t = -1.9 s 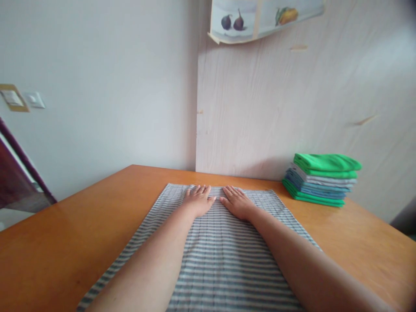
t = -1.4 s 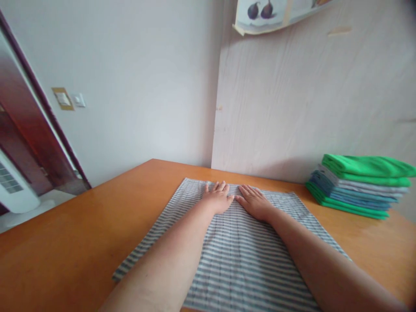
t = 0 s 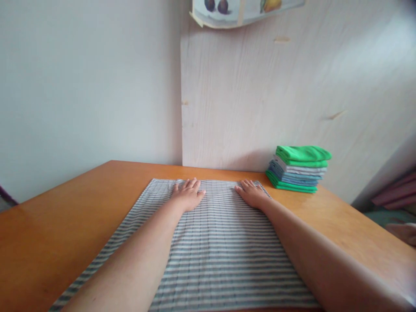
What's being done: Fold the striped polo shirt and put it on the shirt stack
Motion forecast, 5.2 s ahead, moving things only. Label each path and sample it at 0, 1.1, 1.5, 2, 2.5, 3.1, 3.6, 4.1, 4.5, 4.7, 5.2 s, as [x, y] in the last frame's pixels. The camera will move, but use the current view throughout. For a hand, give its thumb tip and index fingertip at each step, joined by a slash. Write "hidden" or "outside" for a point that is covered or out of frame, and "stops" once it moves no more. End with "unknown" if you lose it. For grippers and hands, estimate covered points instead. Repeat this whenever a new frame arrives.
grey striped polo shirt: [205, 225] [209, 217] stops
left hand: [205, 190]/[200, 182] [204, 189]/[199, 180] [204, 189]/[199, 180] [205, 189]/[199, 180] [204, 189]/[199, 180] [191, 185]/[187, 182] [175, 187]/[172, 187] [161, 193]/[157, 191] [163, 213]/[159, 202] [156, 210]/[156, 201] [155, 234]/[150, 217]
right hand: [235, 187]/[239, 183] [265, 199]/[266, 197] [277, 213]/[276, 206] [278, 214]/[272, 204] [261, 222]/[258, 208] [259, 222]/[256, 210] stops

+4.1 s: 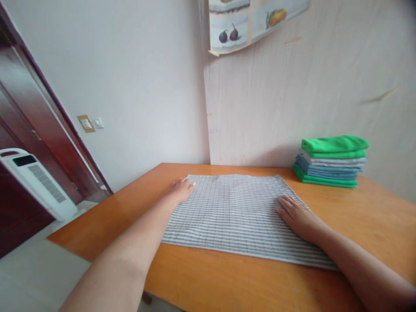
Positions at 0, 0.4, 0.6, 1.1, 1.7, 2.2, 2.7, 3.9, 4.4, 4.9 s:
grey striped polo shirt: [233, 205] [233, 204] [232, 203] [232, 204] [234, 202] [234, 203] [233, 203] [217, 202] [256, 190] [247, 200]
left hand: [195, 183]/[192, 182] [197, 196]/[194, 190] [193, 193]/[192, 189] [193, 207]/[189, 198] [192, 213]/[187, 200] [191, 212]/[186, 199] [191, 211]/[187, 199] [319, 223]/[310, 222] [290, 136]/[293, 138] [236, 86]/[240, 82]
right hand: [278, 209]/[278, 200] [278, 209]/[277, 200] [278, 209]/[277, 201] [278, 208]/[278, 200] [284, 205]/[285, 198] [305, 191]/[302, 191] [327, 215]/[323, 218] [340, 241]/[333, 225] [261, 261]/[267, 223] [269, 245]/[265, 247]

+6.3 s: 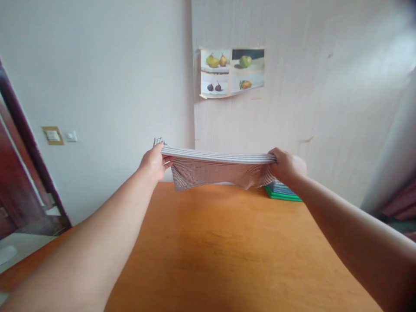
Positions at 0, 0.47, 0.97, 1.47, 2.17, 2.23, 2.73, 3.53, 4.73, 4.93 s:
grey striped polo shirt: [220, 171] [221, 224] [221, 226] [221, 237] [225, 240] [225, 242] [224, 243] [224, 248] stops
left hand: [163, 147]/[168, 149] [165, 239]/[164, 241] [153, 247]/[151, 240] [139, 255]/[131, 253] [191, 267]/[188, 243] [191, 268]/[188, 244] [188, 247]/[187, 236] [220, 210]/[216, 202] [213, 210]/[213, 207] [213, 210]/[213, 206]
right hand: [272, 164]/[270, 158] [287, 245]/[276, 238] [309, 260]/[298, 255] [359, 297]/[325, 277] [290, 277]/[279, 253] [291, 278]/[280, 254] [286, 269]/[279, 249] [241, 196]/[240, 201] [237, 199]/[235, 200] [232, 208]/[232, 201]

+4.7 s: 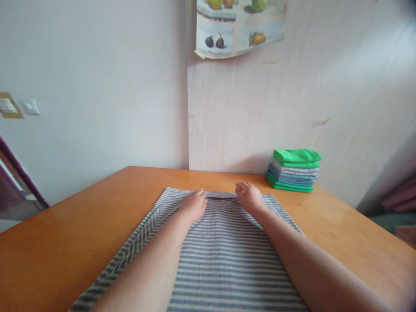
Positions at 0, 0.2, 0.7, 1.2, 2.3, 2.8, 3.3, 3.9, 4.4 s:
left hand: [206, 201]/[207, 197] [206, 200]/[207, 196] [206, 200]/[206, 195] [206, 200]/[206, 194] [195, 194]/[187, 191] [192, 196]/[181, 191] [177, 190]/[176, 193] [178, 205]/[174, 196] [190, 215]/[183, 203]
right hand: [235, 189]/[233, 190] [229, 198]/[229, 191] [255, 180]/[250, 184] [267, 185]/[267, 184] [220, 208]/[221, 198] stops

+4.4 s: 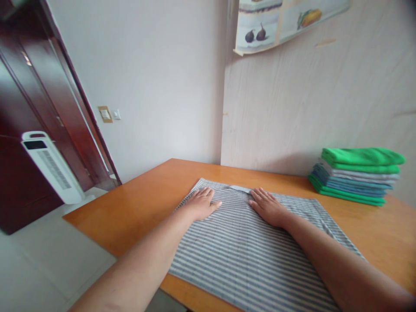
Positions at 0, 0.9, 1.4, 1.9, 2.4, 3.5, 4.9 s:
left hand: [221, 203]/[215, 192] [234, 195]/[227, 184] [250, 202]/[244, 193] stops
right hand: [250, 203]/[251, 194] [250, 203]/[250, 193] [250, 203]/[250, 193] [288, 182]/[279, 182] [299, 184]/[293, 184] [252, 199]/[258, 188] [254, 202]/[254, 192]

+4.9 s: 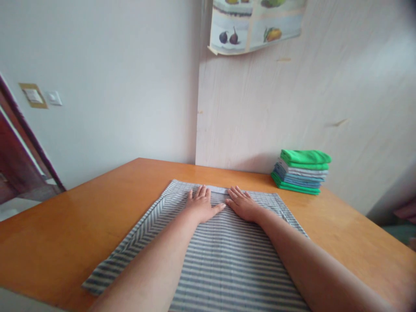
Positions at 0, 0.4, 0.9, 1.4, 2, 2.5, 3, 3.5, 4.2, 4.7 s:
grey striped polo shirt: [216, 236] [217, 238] [216, 234] [218, 231] [223, 234] [221, 231] [220, 230] [222, 235] [222, 227] [224, 232]
right hand: [227, 201]/[228, 191] [228, 202]/[228, 192] [250, 195]/[250, 187] unknown

